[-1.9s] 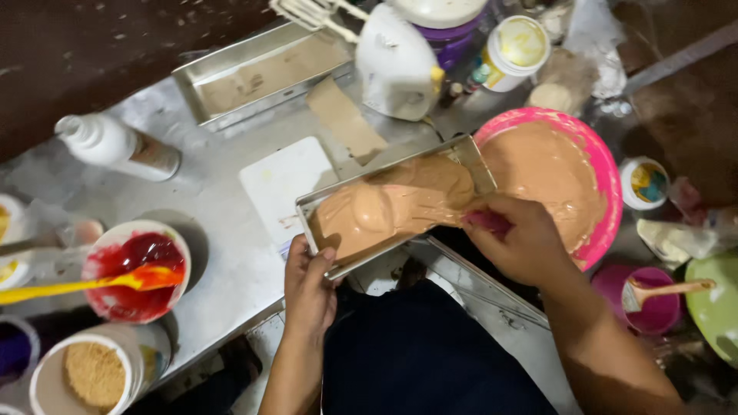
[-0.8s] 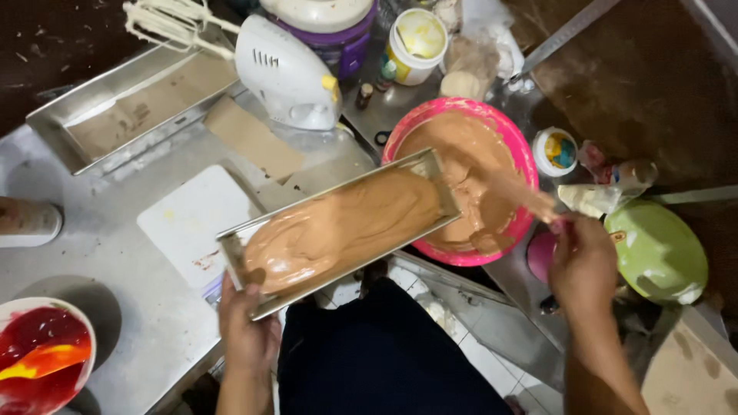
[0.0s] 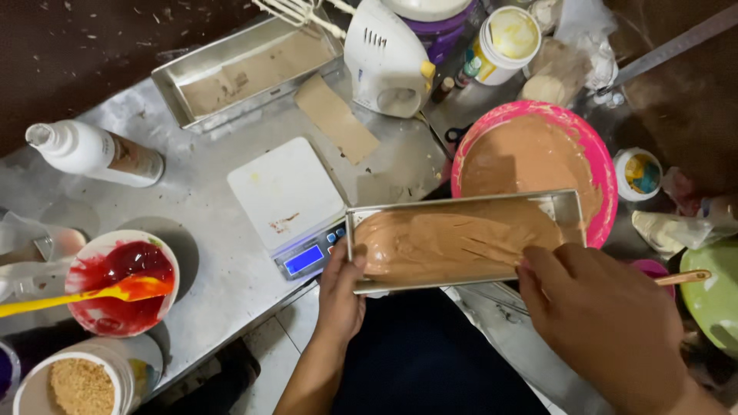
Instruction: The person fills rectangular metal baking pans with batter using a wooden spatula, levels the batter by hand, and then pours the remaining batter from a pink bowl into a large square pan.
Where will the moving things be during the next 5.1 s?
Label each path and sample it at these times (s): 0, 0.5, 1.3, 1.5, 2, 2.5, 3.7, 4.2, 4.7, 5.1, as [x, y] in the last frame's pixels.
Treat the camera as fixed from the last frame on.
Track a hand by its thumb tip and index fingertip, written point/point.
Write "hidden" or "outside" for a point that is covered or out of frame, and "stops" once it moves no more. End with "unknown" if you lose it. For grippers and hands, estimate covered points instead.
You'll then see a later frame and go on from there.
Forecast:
rectangular metal loaf pan: [464, 241] [474, 245] [457, 235] [455, 237] [425, 233] [435, 235] [435, 232] [430, 229] [438, 221] [439, 219]
batter-coated spatula with pink handle: [507, 251] [479, 250] [506, 239] [478, 241] [568, 230] [535, 229] [574, 221] [582, 222] [536, 239] [529, 240]
left hand: [364, 259]/[362, 233] [374, 265]/[367, 232] [367, 260]/[361, 226] [369, 261]/[358, 228] [356, 266]/[337, 230] [361, 266]/[346, 232] [366, 274]/[349, 237] [366, 277]/[343, 238] [376, 276]/[350, 233] [377, 273]/[352, 231]
right hand: [531, 262]/[546, 271] [494, 266]/[511, 264] [531, 242]/[549, 248] [489, 248]/[505, 246] [590, 241]/[609, 247] [550, 241]/[545, 201] [588, 238]/[607, 250] [631, 266]/[617, 264] [575, 278]/[565, 258] [577, 272]/[566, 260]

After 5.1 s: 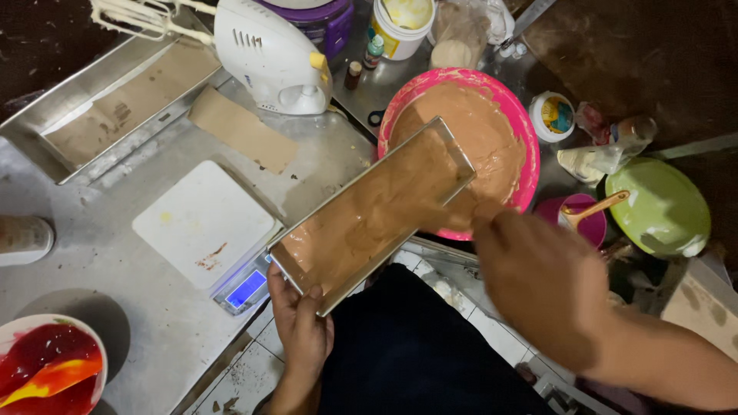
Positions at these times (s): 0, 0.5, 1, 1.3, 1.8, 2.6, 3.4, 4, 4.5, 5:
rectangular metal loaf pan: [371, 214] [366, 211] [375, 198] [368, 202] [370, 202] [365, 204] [361, 205] [362, 205] [369, 205] [392, 215]
batter-coated spatula with pink handle: [455, 217] [483, 174] [437, 198] [479, 166] [441, 196] [461, 185] [417, 227] [398, 249] [374, 259] [390, 244]
left hand: [321, 287]/[284, 249] [329, 292]/[291, 249] [339, 287]/[294, 246] [339, 290]/[291, 249] [338, 291]/[288, 251] [332, 295]/[279, 258] [332, 295]/[281, 258] [326, 295]/[278, 255] [318, 297]/[282, 251] [321, 301]/[291, 248]
right hand: [505, 238]/[492, 229] [507, 198]/[520, 190] [459, 222]/[456, 213] [507, 185]/[512, 175] [493, 221]/[464, 201] [521, 203]/[512, 215] [465, 228]/[462, 252] [424, 259]/[428, 257] [396, 258]/[406, 256] [415, 241]/[419, 236]

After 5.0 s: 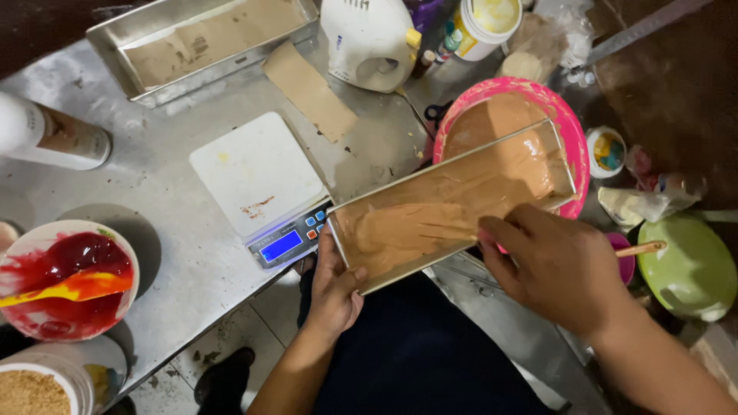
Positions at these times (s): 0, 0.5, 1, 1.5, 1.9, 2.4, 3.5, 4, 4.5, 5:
rectangular metal loaf pan: [452, 205] [453, 207] [450, 204] [436, 197] [435, 193] [448, 205] [179, 217] [145, 275] [202, 259] [202, 259]
batter-coated spatula with pink handle: [455, 231] [545, 199] [576, 202] [501, 225] [443, 245] [484, 217] [561, 163] [509, 169] [521, 167] [557, 188]
left hand: [364, 272]/[342, 215] [366, 270]/[337, 214] [363, 277]/[336, 224] [376, 269]/[336, 215] [358, 270]/[327, 212] [351, 267]/[333, 214] [232, 323]/[191, 284] [236, 325]/[195, 324] [260, 284]/[222, 275] [171, 209]/[117, 191]
right hand: [482, 234]/[487, 230] [585, 216]/[592, 219] [625, 208]/[623, 212] [540, 223]/[562, 256] [476, 243]/[487, 243] [518, 217]/[530, 231] [588, 190]/[589, 180] [539, 186]/[542, 177] [551, 189]/[552, 180] [580, 211]/[581, 209]

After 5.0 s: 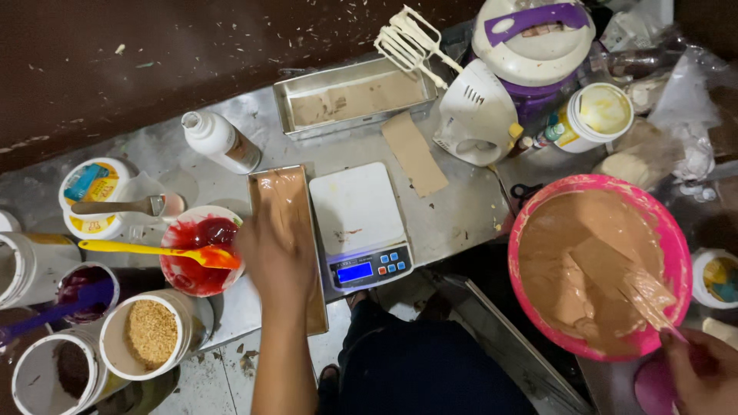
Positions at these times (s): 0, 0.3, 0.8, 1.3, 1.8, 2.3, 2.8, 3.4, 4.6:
rectangular metal loaf pan: [355, 97] [352, 97] [350, 122] [372, 209] [369, 196] [370, 200] [363, 200] [360, 199] [355, 195]
batter-coated spatula with pink handle: [643, 300] [649, 310] [639, 318] [617, 293] [612, 287] [611, 292] [618, 295] [613, 298] [614, 303]
left hand: [294, 221]/[267, 198] [281, 118]/[268, 113] [285, 151]/[277, 163] [325, 295]/[326, 305] [305, 263]/[303, 266] [363, 283]/[359, 272] [423, 314]/[415, 314] [392, 308]/[379, 282] [418, 316]/[398, 275]
right hand: [668, 332]/[670, 330] [676, 347]/[688, 347] [668, 354]/[674, 349] [641, 318]/[647, 320] [636, 310]/[642, 312] [633, 316]/[639, 317] [643, 322]/[648, 322] [633, 322]/[640, 322] [635, 326]/[646, 329]

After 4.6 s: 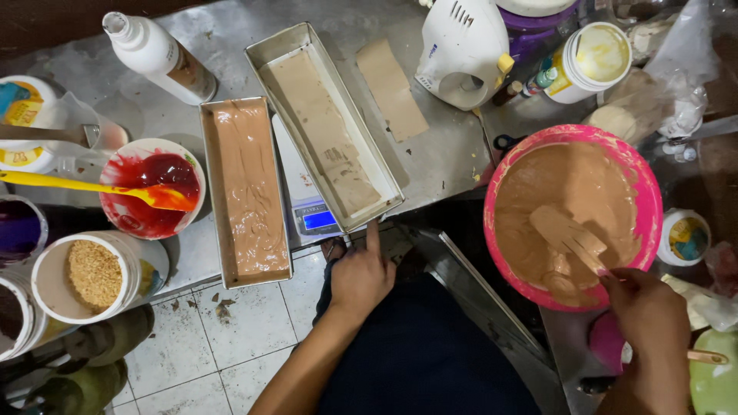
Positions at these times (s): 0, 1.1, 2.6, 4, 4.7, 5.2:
rectangular metal loaf pan: [324, 127] [324, 127] [344, 164] [609, 241] [581, 236] [497, 210]
batter-coated spatula with pink handle: [586, 254] [620, 226] [588, 235] [651, 236] [676, 235] [567, 237]
left hand: [390, 262]/[370, 219] [314, 255]/[318, 245] [315, 209]/[309, 214] [610, 314]/[593, 269] [581, 286]/[556, 239] [504, 280]/[475, 224]
right hand: [603, 276]/[612, 279] [646, 247]/[648, 251] [601, 259]/[593, 250] [670, 279]/[668, 285] [692, 270]/[697, 268] [578, 252]/[584, 251]

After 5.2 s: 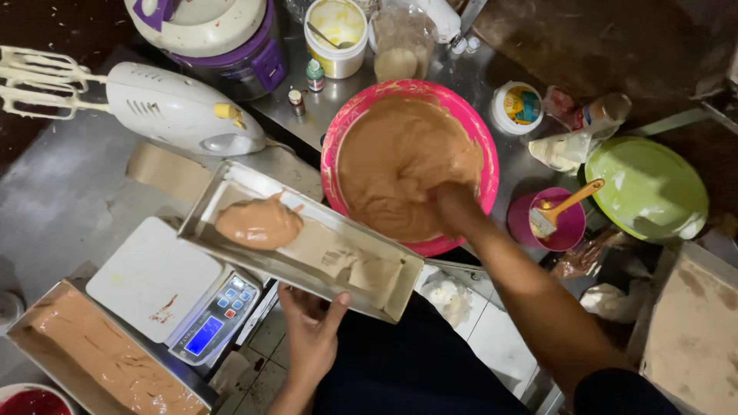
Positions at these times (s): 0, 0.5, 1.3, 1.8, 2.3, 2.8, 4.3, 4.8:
rectangular metal loaf pan: [302, 240] [328, 213] [405, 167] [351, 185] [260, 249] [361, 180] [327, 231] [330, 222]
batter-coated spatula with pink handle: [417, 188] [439, 173] [441, 185] [486, 155] [403, 196] [500, 140] [449, 159] [439, 170]
left hand: [345, 295]/[300, 260] [366, 266]/[323, 236] [438, 216]/[387, 189] [384, 234]/[340, 212] [319, 302]/[268, 281] [398, 235]/[351, 207] [362, 286]/[321, 253] [364, 277]/[318, 242]
right hand: [433, 194]/[438, 189] [467, 190]/[462, 184] [485, 207]/[487, 203] [513, 183]/[513, 167] [420, 201]/[410, 195] [532, 168]/[525, 155] [495, 169]/[488, 178] [463, 191]/[455, 182]

